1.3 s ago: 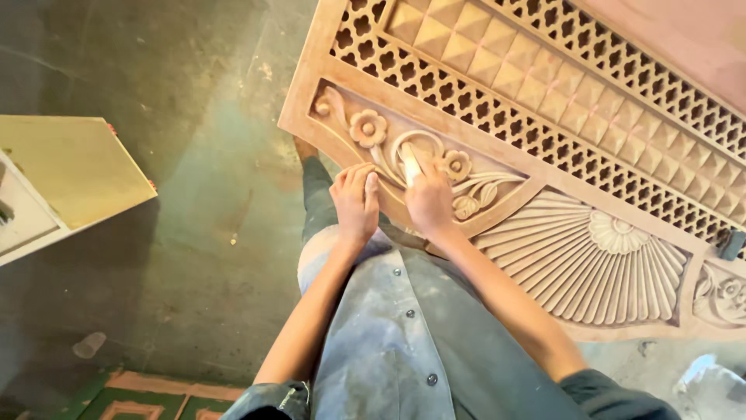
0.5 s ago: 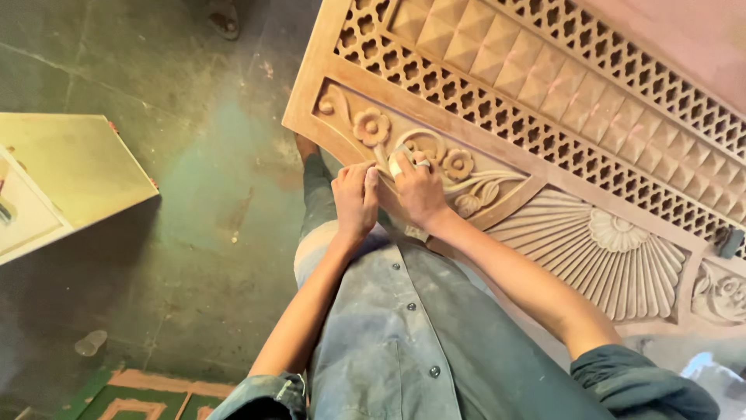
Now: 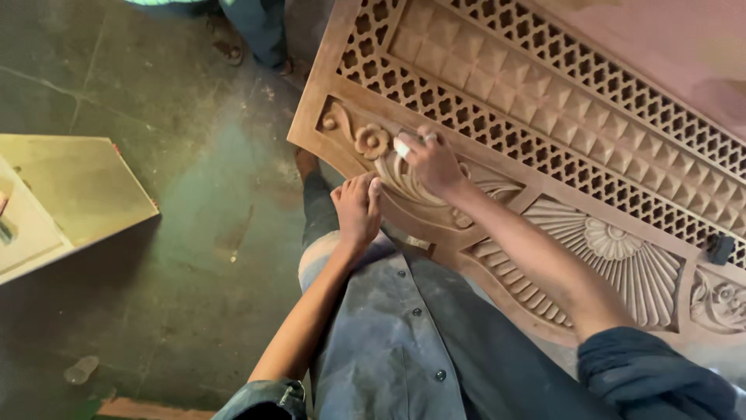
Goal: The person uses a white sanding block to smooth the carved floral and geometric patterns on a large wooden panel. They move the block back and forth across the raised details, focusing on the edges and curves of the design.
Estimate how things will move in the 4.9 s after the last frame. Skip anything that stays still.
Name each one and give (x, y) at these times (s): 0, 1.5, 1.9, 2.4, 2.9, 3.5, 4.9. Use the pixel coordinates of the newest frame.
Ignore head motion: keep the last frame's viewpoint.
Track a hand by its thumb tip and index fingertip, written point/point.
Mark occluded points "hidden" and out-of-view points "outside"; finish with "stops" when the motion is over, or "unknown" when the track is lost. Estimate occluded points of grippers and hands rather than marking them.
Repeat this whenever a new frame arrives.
small gray sandpaper piece: (397, 135) (405, 138) (451, 161) (440, 163) (458, 191) (504, 202) (481, 225)
left hand: (379, 183)/(378, 176) (392, 193)/(391, 175) (391, 194)/(388, 171) (392, 200)/(391, 164) stops
right hand: (407, 164)/(402, 157) (398, 154)/(396, 140) (444, 174)/(448, 159) (436, 181)/(436, 181) (471, 204)/(468, 190) (498, 220)/(497, 217) (490, 233)/(484, 230)

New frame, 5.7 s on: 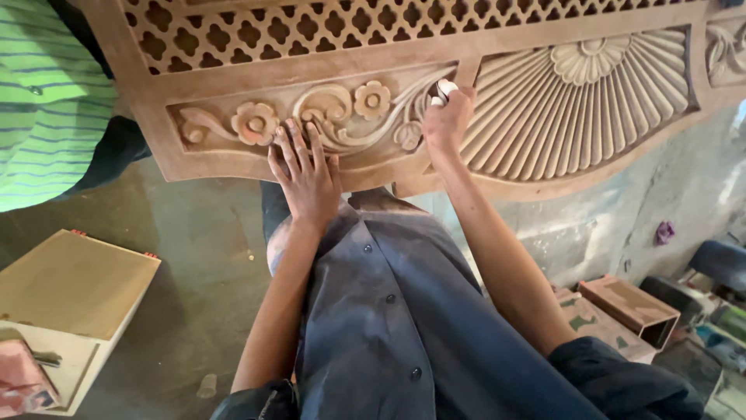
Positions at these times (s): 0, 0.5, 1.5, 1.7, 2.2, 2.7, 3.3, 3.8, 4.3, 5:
small gray sandpaper piece: (441, 94) (434, 88) (383, 154) (390, 140) (373, 152) hidden hidden (375, 105) hidden hidden
left hand: (335, 155)/(308, 124) (333, 156)/(305, 125) (329, 156)/(301, 124) (330, 159)/(302, 126) (354, 157)/(320, 138) (388, 128)/(384, 118) (401, 103)/(387, 85) (386, 108)/(378, 84) (415, 108)/(402, 105) (397, 98)/(396, 93)
right hand: (441, 101)/(441, 94) (441, 104)/(440, 90) (397, 173)/(379, 152) (409, 158)/(390, 130) (393, 164)/(382, 136) (440, 152)/(443, 130) (460, 147)/(461, 130) (462, 148)/(461, 131) (462, 143)/(461, 127) (471, 136)/(470, 120)

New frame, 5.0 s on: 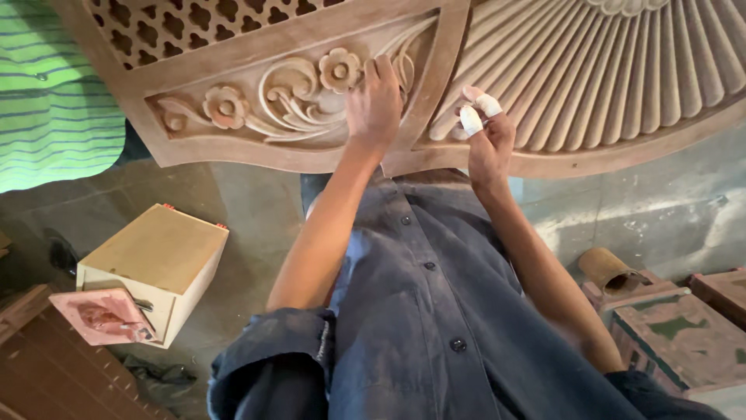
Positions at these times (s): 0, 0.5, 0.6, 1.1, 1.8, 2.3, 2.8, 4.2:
small gray sandpaper piece: hidden hidden hidden hidden (386, 97) (352, 111) (337, 137) (355, 126)
left hand: (385, 75)/(381, 70) (396, 55)/(383, 47) (392, 56)/(385, 42) (390, 80)/(380, 71) (385, 100)/(379, 100) (355, 110)/(349, 116) (340, 136)/(350, 137) (318, 155)/(304, 144)
right hand: (465, 112)/(466, 92) (459, 94)/(461, 72) (459, 93)/(464, 64) (447, 91)/(464, 57) (445, 85)/(462, 57) (434, 90)/(453, 56) (354, 149)/(331, 125) (365, 125)/(347, 118)

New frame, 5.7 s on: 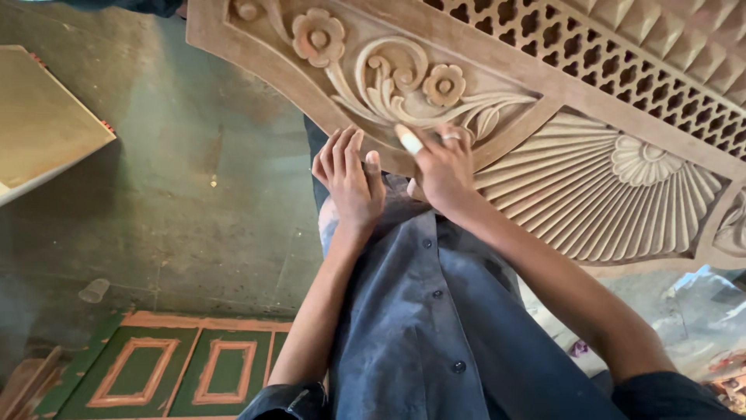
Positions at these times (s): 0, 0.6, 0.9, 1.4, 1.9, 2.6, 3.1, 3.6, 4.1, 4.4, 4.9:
small gray sandpaper piece: (403, 135) (430, 120) (408, 121) (384, 110) (415, 127) (416, 131) (386, 107) (400, 116) (411, 111) (409, 94) (403, 102)
left hand: (373, 152)/(359, 131) (372, 151)/(357, 131) (372, 152)/(357, 131) (371, 150)/(355, 132) (376, 152)/(362, 133) (373, 152)/(360, 132) (372, 150)/(359, 130) (369, 148)/(357, 129) (364, 129)/(352, 109) stops
right hand: (421, 158)/(402, 126) (438, 131)/(432, 110) (410, 128)/(409, 109) (404, 129)/(399, 117) (424, 148)/(424, 138) (425, 147)/(421, 135) (386, 120)/(394, 122) (403, 130)/(404, 120) (408, 119)/(418, 125) (404, 110)/(414, 118) (396, 108)/(407, 116)

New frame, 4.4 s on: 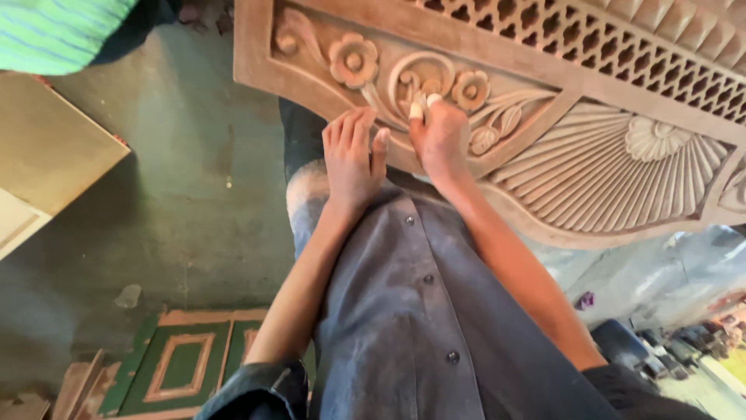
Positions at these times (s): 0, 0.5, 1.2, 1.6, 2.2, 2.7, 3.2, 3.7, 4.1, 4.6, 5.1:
small gray sandpaper piece: (421, 100) (414, 108) (397, 103) (396, 95) (395, 91) (421, 94) (444, 105) (419, 125) (431, 121) (443, 117) (432, 119)
left hand: (385, 138)/(373, 116) (383, 137)/(371, 118) (359, 91)/(337, 64) (357, 89)/(336, 62) (354, 87)/(332, 62) (356, 85)/(332, 59) (354, 86)/(333, 59) (416, 125)/(412, 114) (427, 131)/(416, 123) (436, 131)/(434, 115) (420, 126)/(427, 108)
right hand: (416, 117)/(426, 124) (407, 114)/(419, 122) (395, 108)/(406, 114) (393, 107)/(402, 113) (393, 109)/(405, 115) (420, 105)/(426, 104) (442, 113)/(444, 111) (431, 157)/(455, 113) (503, 169)/(539, 153) outside (502, 133)/(540, 119)

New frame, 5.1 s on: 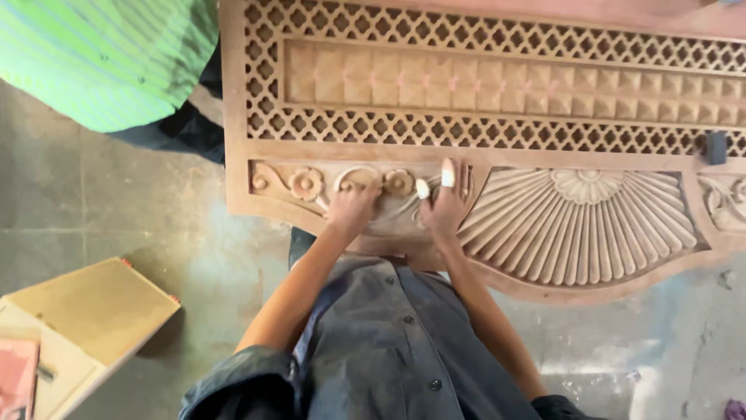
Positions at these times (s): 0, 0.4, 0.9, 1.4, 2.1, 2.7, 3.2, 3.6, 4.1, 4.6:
small gray sandpaper piece: (378, 187) (366, 166) (365, 166) (356, 158) (398, 162) (369, 197) (370, 167) (369, 163) (357, 165) (380, 156)
left hand: (370, 195)/(371, 181) (366, 169)/(361, 166) (367, 165)/(361, 166) (361, 156)/(354, 162) (402, 167)/(400, 156) (374, 191)/(361, 195) (372, 168)/(367, 166) (372, 166)/(363, 161) (384, 184)/(375, 160) (395, 193)/(385, 163)
right hand: (432, 178)/(457, 158) (413, 178)/(434, 152) (408, 168)/(431, 144) (614, 137)/(638, 127) (460, 172)/(490, 164) (455, 168)/(488, 161) (454, 175)/(486, 168) (454, 170)/(485, 160) stops

